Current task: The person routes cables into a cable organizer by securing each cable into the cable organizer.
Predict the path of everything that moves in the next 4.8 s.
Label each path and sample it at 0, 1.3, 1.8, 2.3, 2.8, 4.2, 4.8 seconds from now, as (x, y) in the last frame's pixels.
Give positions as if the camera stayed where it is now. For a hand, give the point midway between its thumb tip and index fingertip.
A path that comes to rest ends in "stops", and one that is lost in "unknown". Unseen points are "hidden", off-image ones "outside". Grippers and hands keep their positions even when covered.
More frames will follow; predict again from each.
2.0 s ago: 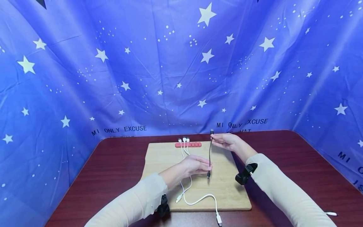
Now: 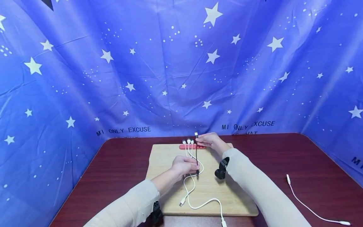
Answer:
short black cable: (197, 155) (194, 154) (196, 157) (179, 161) stops
left hand: (201, 166) (200, 166) (201, 167) (199, 164) (204, 160) (219, 158) (224, 157)
right hand: (200, 139) (197, 141) (201, 140) (219, 139) (233, 145) (287, 167) (290, 180)

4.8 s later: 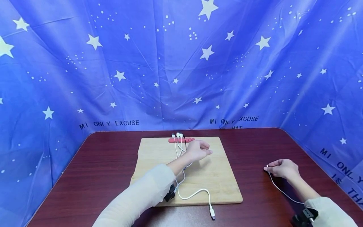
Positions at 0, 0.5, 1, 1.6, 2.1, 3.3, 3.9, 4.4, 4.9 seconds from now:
short white cable: (283, 192) (280, 195) (275, 194) (268, 191) (252, 183) (243, 171) (235, 168) (229, 162) (228, 162)
left hand: (214, 150) (220, 151) (225, 150) (231, 156) (238, 163) (241, 175) (233, 175) (227, 172) (223, 169)

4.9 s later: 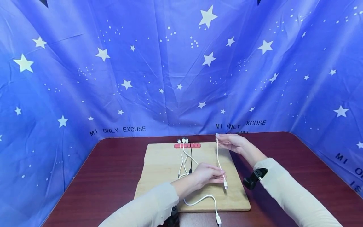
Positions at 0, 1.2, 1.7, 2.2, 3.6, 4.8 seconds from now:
short white cable: (219, 163) (212, 160) (209, 160) (204, 159) (199, 156) (196, 155)
left hand: (228, 174) (219, 171) (215, 170) (211, 170) (205, 165) (202, 167)
right hand: (220, 138) (212, 136) (210, 136) (206, 137) (201, 139) (197, 139)

